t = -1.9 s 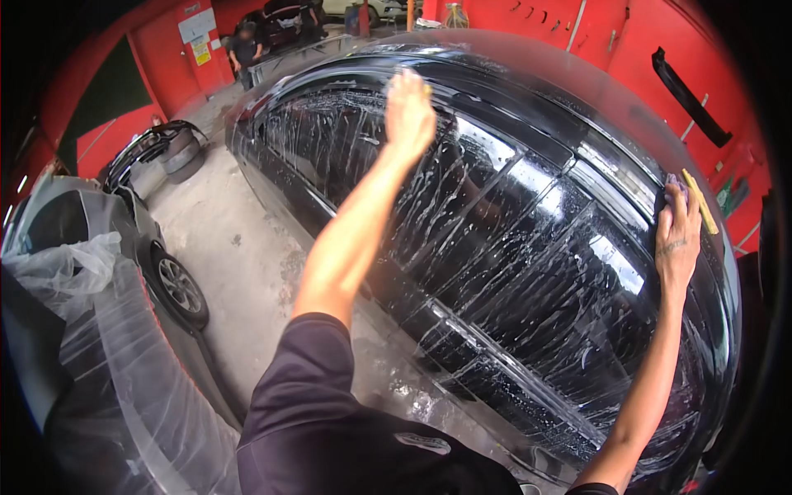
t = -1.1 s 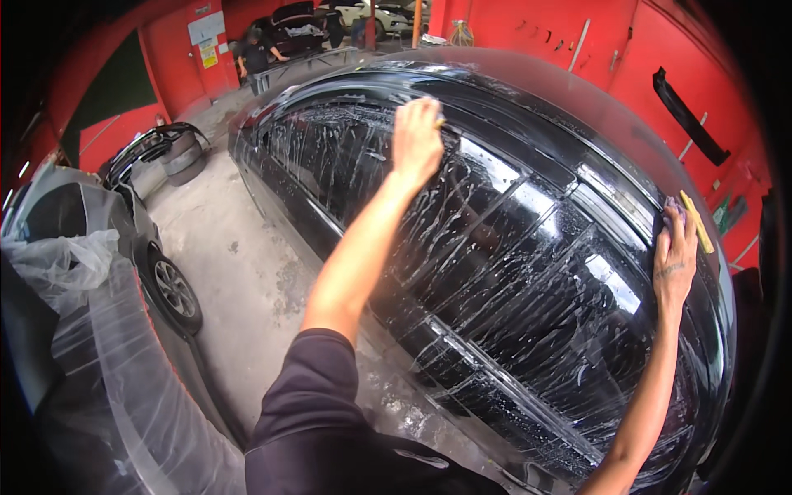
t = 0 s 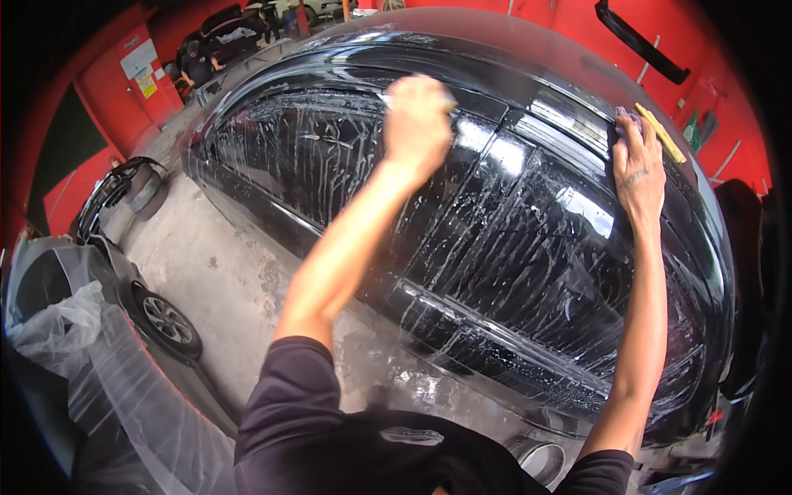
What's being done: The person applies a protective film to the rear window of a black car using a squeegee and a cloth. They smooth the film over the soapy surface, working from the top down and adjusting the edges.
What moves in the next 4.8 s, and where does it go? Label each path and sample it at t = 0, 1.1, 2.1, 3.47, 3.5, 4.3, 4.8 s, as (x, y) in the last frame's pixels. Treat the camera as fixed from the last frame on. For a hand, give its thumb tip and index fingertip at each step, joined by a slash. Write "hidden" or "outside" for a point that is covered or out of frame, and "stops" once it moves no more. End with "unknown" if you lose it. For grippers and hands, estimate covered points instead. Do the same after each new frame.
yellow squeegee block with gray sheet: (428, 97) (406, 59) (441, 67) (378, 84) (372, 82) (359, 77) (370, 83)
small purple cloth: (626, 120) (622, 118) (629, 123) (633, 123) (634, 122) (636, 122) (641, 127)
left hand: (442, 104)/(438, 86) (435, 64)/(431, 57) (463, 87)/(459, 67) (381, 81)/(375, 73) (382, 81)/(378, 72) (362, 80)/(360, 71) (382, 91)/(379, 73)
right hand: (625, 141)/(623, 119) (621, 139)/(624, 121) (626, 140)/(627, 127) (632, 139)/(634, 123) (634, 139)/(636, 123) (636, 141)/(638, 123) (641, 148)/(644, 131)

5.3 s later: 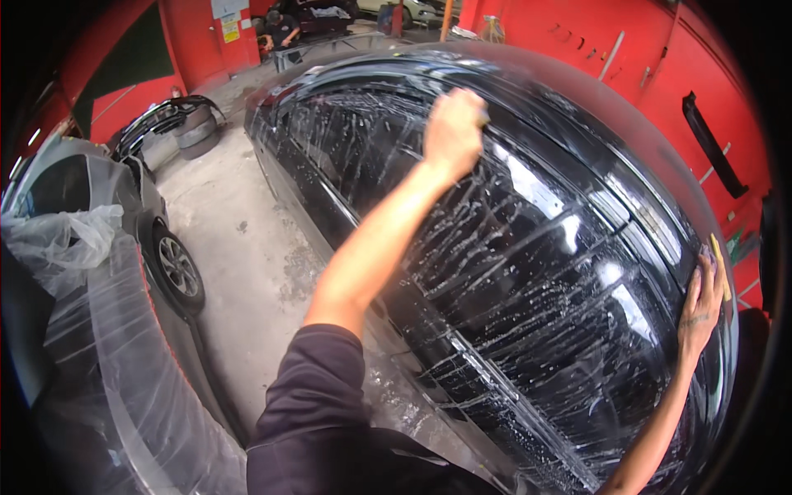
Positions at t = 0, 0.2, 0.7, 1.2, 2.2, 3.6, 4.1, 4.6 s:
yellow squeegee block with gray sheet: (468, 108) (420, 80) (457, 72) (492, 87) (621, 171) (599, 147) (527, 95) (427, 59)
small purple cloth: (703, 248) (701, 245) (699, 247) (700, 249) (713, 294) (724, 333) (726, 337) (647, 180)
left hand: (476, 119)/(479, 107) (438, 78)/(435, 79) (478, 74)/(472, 75) (509, 94)/(504, 90) (634, 189)/(633, 171) (616, 161)/(610, 157) (538, 100)/(539, 97) (436, 62)/(437, 60)

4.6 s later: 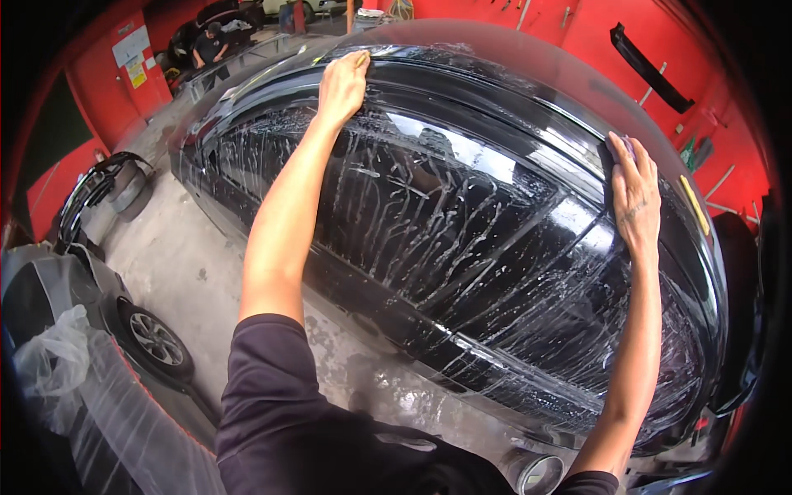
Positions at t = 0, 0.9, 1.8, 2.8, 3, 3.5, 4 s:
yellow squeegee block with gray sheet: (358, 59) (386, 72) (428, 113) (370, 97) (340, 98) (399, 102) (458, 125)
left hand: (370, 61)/(369, 58) (396, 81)/(400, 67) (446, 128)/(443, 103) (378, 111)/(381, 88) (358, 98)/(351, 86) (418, 112)/(418, 95) (485, 147)/(482, 122)

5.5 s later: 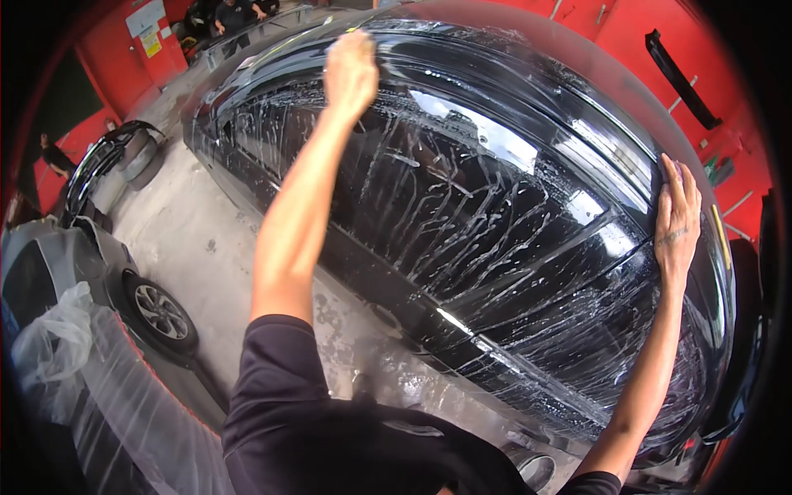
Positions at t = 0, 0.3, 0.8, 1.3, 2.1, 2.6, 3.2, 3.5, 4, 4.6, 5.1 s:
yellow squeegee block with gray sheet: (356, 46) (378, 40) (358, 38) (410, 41) (415, 63) (383, 67) (402, 68) (391, 198) (303, 444) (293, 371) (264, 392)
small purple cloth: (671, 171) (680, 179) (678, 182) (677, 179) (668, 173) (667, 172) (677, 177) (677, 186) (652, 166) (585, 100) (416, 38)
left hand: (371, 42)/(364, 35) (389, 44)/(390, 32) (372, 34)/(377, 35) (424, 43)/(429, 35) (434, 79)/(432, 57) (401, 74)/(393, 56) (418, 80)/(415, 63) (396, 201)/(403, 184) (302, 437)/(304, 436) (292, 369)/(297, 367) (261, 384)/(268, 386)
right hand: (670, 187)/(668, 158) (676, 199)/(675, 168) (676, 198)/(676, 168) (670, 198)/(669, 166) (667, 188)/(666, 159) (668, 185)/(669, 157) (676, 188)/(677, 160) (677, 202)/(681, 170) (652, 170)/(654, 148) (581, 103)/(580, 83) (405, 44)/(409, 28)

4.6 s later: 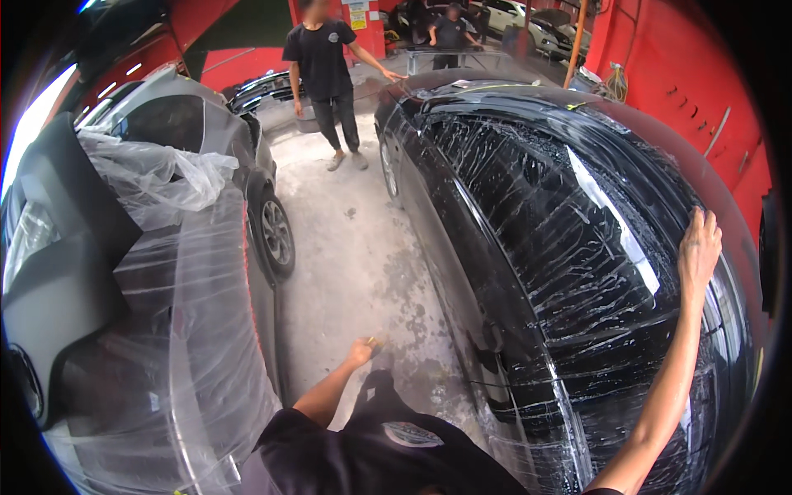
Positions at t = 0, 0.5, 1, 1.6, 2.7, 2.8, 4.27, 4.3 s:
yellow squeegee block with gray sheet: (374, 344) (331, 346) (350, 308) (398, 295) (470, 309) (471, 307) (460, 296) (457, 293)
small purple cloth: (700, 223) (612, 135) (609, 138) (553, 254) (488, 340) (488, 341) (478, 331) (478, 331)
left hand: (375, 341)/(378, 343) (334, 338)/(338, 343) (354, 301)/(353, 307) (392, 286)/(397, 286) (464, 304)/(466, 300) (465, 301)/(464, 301) (448, 279)/(444, 294) (444, 275)/(441, 291)
right hand: (697, 224)/(701, 209) (604, 136)/(609, 125) (605, 147)/(603, 128) (546, 269)/(540, 250) (486, 329)/(482, 334) (487, 325)/(484, 327) (475, 316)/(471, 319) (475, 315)/(471, 317)

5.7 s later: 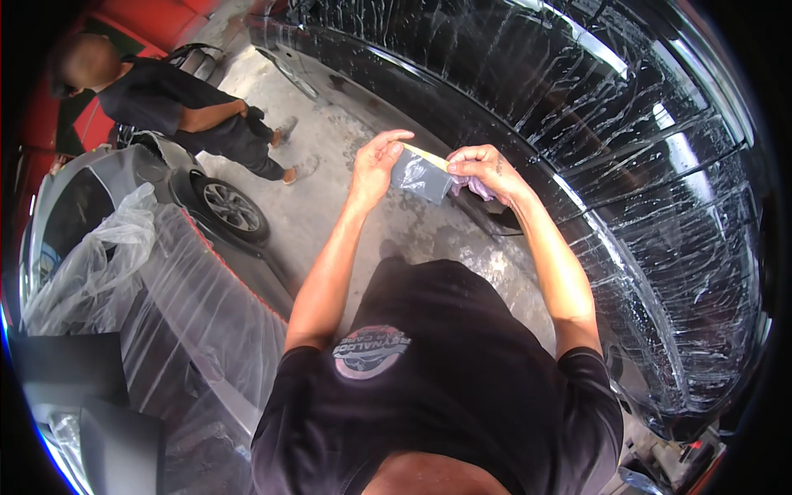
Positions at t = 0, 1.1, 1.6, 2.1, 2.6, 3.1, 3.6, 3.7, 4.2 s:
yellow squeegee block with gray sheet: (422, 174) (447, 200) (449, 207) (448, 199) (421, 163) (420, 160) (421, 160) (426, 165) (420, 146)
small purple cloth: (474, 186) (489, 193) (490, 199) (495, 198) (485, 188) (468, 184) (463, 184) (465, 191) (462, 174)
left hand: (402, 146)/(410, 139) (431, 205)/(434, 192) (434, 210)/(437, 195) (439, 188)/(433, 187) (404, 157)/(399, 158) (404, 154)/(401, 156) (407, 157)/(403, 155) (412, 159)/(406, 156) (398, 148)/(397, 126)
right hand: (451, 170)/(448, 171) (465, 181)/(462, 181) (469, 186)/(465, 187) (477, 184)/(472, 185) (468, 170)/(462, 159) (453, 165)/(449, 170) (450, 164)/(448, 149) (448, 170)/(444, 164) (448, 154)/(444, 153)

